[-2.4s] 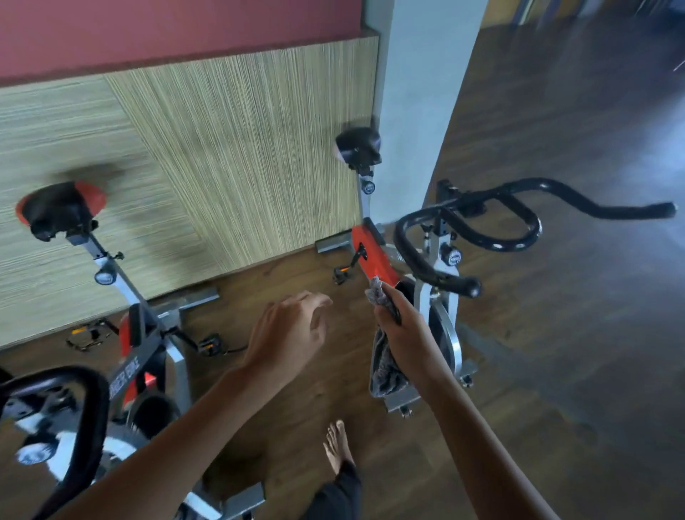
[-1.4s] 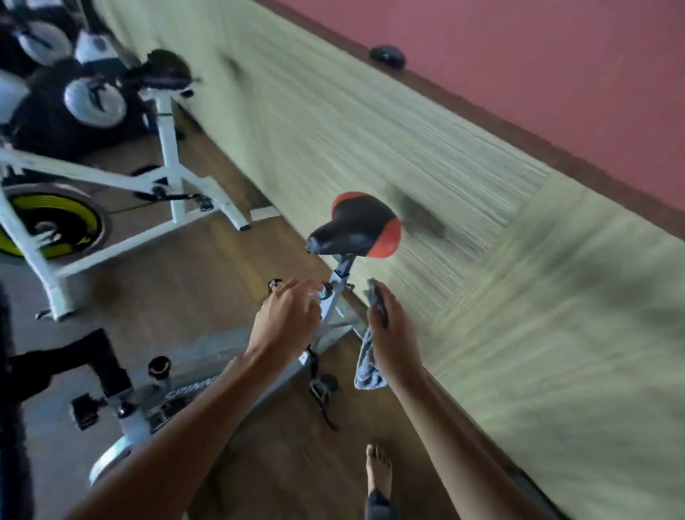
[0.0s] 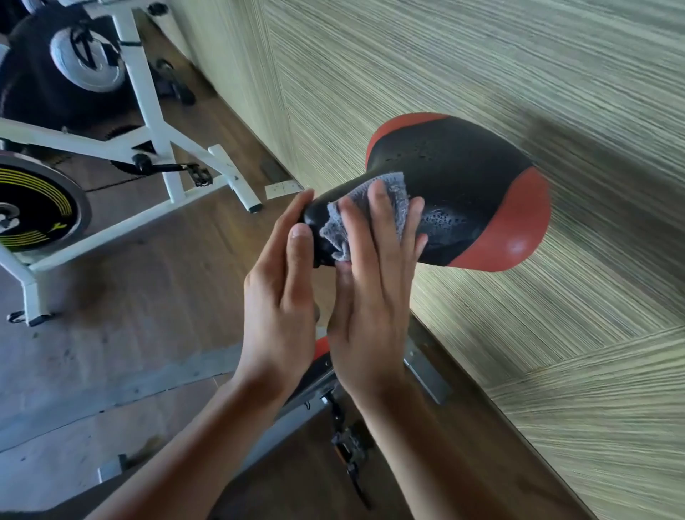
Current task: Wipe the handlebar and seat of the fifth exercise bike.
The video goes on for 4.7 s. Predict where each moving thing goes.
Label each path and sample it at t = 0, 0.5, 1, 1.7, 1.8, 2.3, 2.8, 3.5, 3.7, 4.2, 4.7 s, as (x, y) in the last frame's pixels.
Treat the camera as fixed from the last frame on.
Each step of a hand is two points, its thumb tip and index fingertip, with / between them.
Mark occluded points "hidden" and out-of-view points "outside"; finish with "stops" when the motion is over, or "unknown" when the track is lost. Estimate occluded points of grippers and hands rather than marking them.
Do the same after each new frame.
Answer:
grey cleaning cloth: (364, 212) (470, 194) (515, 268) (550, 246) (557, 229) (413, 127) (439, 123) (497, 155) (428, 130) (451, 160) (381, 119)
left hand: (297, 226)/(314, 195) (354, 263)/(354, 204) (361, 263)/(349, 208) (400, 212)/(386, 168) (400, 214)/(387, 167) (395, 224)/(386, 173) (391, 221)/(382, 175) (397, 220)/(386, 175) (395, 218)/(384, 173) (397, 228)/(386, 177) (379, 222)/(350, 183)
right hand: (350, 251)/(351, 200) (455, 243)/(468, 186) (557, 201)/(544, 168) (541, 162)/(520, 141) (526, 146)/(499, 141) (376, 106)/(361, 138) (379, 108)/(365, 135) (509, 173)/(490, 133) (445, 128)/(422, 108) (481, 203)/(443, 173) (394, 128)/(378, 134)

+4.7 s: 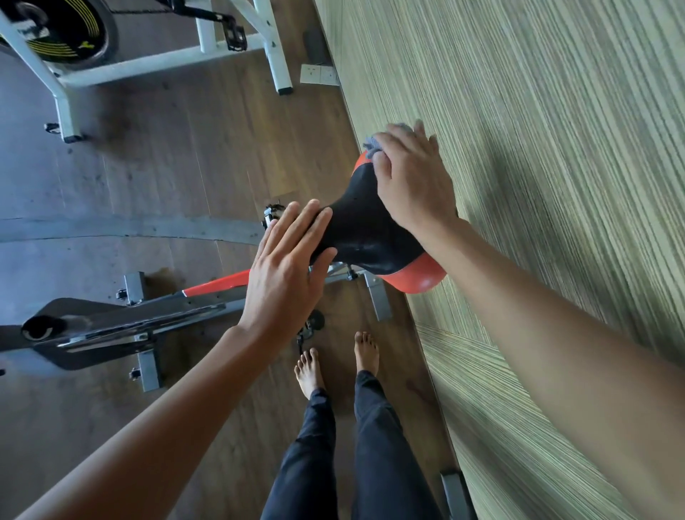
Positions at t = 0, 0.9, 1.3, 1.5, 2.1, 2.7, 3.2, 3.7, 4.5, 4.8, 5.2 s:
grey cleaning cloth: (375, 145) (339, 196) (384, 210) (381, 186) (355, 179) (325, 204) (340, 279) (350, 219) (373, 175) (374, 194) (376, 148)
left hand: (326, 248)/(320, 210) (326, 246)/(321, 208) (326, 250)/(322, 214) (322, 247)/(320, 207) (406, 187)/(381, 160) (323, 206)/(314, 213) (335, 195)/(326, 206) (358, 263)/(368, 222) (415, 205)/(403, 171) (327, 215)/(324, 194) (340, 227)/(318, 204)
right hand: (378, 162)/(371, 151) (332, 173)/(352, 197) (365, 235)/(376, 208) (367, 209)/(374, 186) (433, 185)/(429, 162) (423, 180)/(429, 157) (425, 181)/(435, 158) (427, 186)/(428, 162) (433, 182)/(424, 163) (370, 198)/(375, 173) (383, 154)/(379, 146)

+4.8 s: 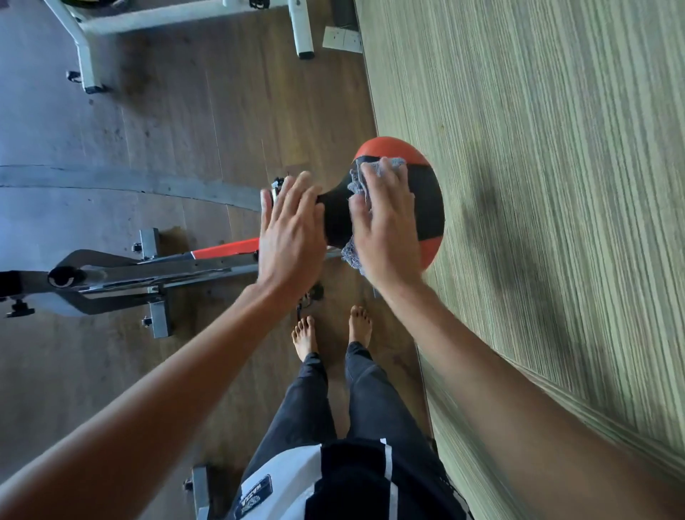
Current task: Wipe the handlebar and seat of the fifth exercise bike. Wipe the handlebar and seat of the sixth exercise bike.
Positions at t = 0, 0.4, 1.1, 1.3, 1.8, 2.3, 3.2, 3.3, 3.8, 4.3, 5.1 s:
grey cleaning cloth: (364, 188) (373, 141) (394, 165) (403, 180) (397, 183) (194, 272) outside outside outside outside outside
left hand: (317, 204)/(318, 183) (329, 216)/(312, 191) (331, 217)/(313, 193) (331, 222)/(314, 198) (332, 223)/(315, 198) (120, 367)/(113, 333) outside outside outside outside outside
right hand: (358, 192)/(368, 167) (379, 149)/(378, 138) (391, 179)/(400, 160) (385, 200)/(399, 174) (390, 206)/(388, 183) (203, 285)/(179, 256) outside outside outside outside outside

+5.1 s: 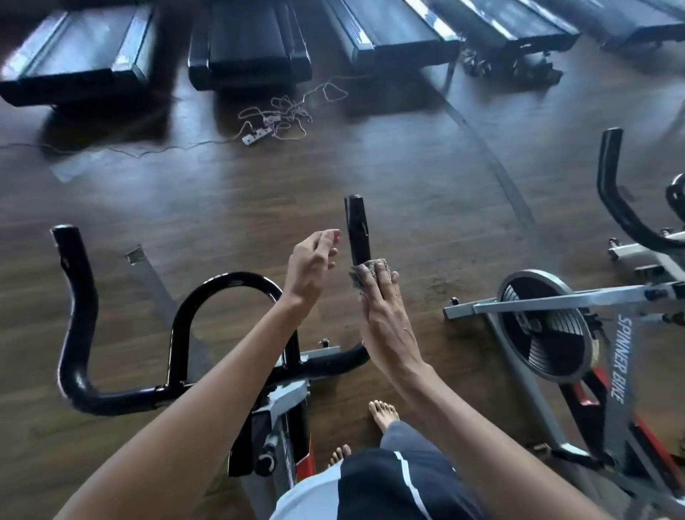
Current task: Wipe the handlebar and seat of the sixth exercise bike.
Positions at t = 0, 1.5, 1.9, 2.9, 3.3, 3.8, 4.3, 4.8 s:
grey cleaning cloth: (369, 273) (362, 216) (355, 211) (353, 220) (355, 252) (360, 287) (372, 317) (366, 316)
left hand: (329, 232)/(342, 236) (347, 233)/(351, 216) (344, 225)/(360, 224) (340, 230)/(367, 228) (353, 261)/(369, 271) (377, 334)/(362, 331) (410, 334)/(384, 325) (381, 306)/(361, 317)
right hand: (374, 298)/(366, 259) (374, 233)/(360, 215) (370, 222)/(355, 214) (364, 228)/(349, 212) (366, 257)/(355, 244) (371, 300)/(360, 283) (393, 343)/(374, 316) (375, 288)/(358, 292)

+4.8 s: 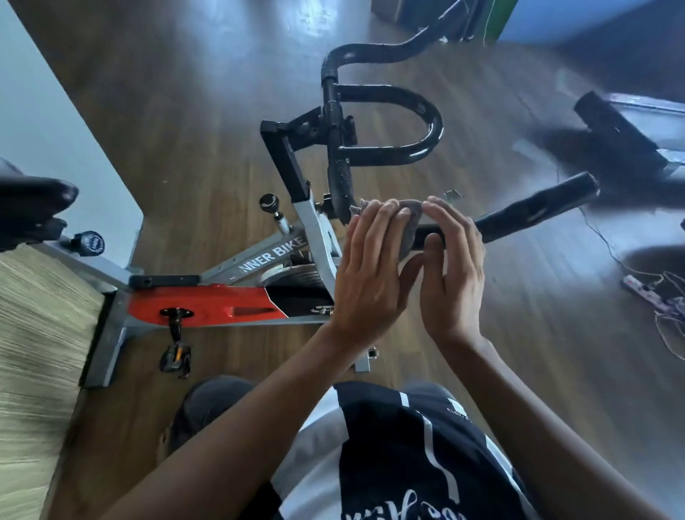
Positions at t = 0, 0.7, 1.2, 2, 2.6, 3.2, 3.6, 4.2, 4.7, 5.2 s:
grey cleaning cloth: (400, 220) (360, 209) (359, 183) (389, 218) (354, 165) (367, 204) (341, 233) outside outside outside
left hand: (415, 251)/(398, 211) (344, 219)/(362, 188) (346, 179)/(365, 175) (379, 228)/(387, 216) (354, 126)/(374, 135) (364, 150)/(384, 146) (388, 150)/(422, 135) outside outside (679, 94)/(683, 94)
right hand: (442, 236)/(432, 207) (422, 222)/(430, 199) (419, 224)/(424, 213) (421, 227)/(425, 208) (322, 164)/(364, 169) (345, 204)/(364, 202) (398, 221)/(421, 211) outside outside outside

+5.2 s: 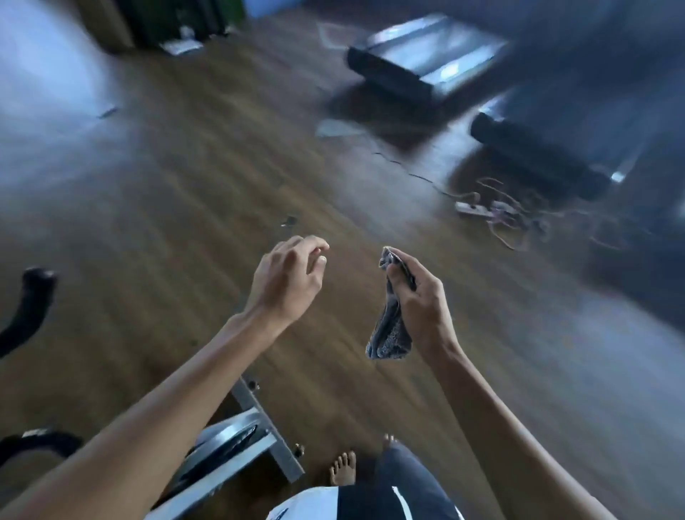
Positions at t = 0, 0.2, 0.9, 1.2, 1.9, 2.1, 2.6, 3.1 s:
grey cleaning cloth: (390, 314) (313, 272) (193, 359) (221, 496) outside outside outside outside
left hand: (320, 258)/(326, 248) (232, 247)/(234, 238) (88, 428)/(70, 429) outside outside outside outside outside
right hand: (389, 267)/(381, 252) (297, 232)/(287, 220) (124, 380)/(99, 400) outside outside outside outside outside

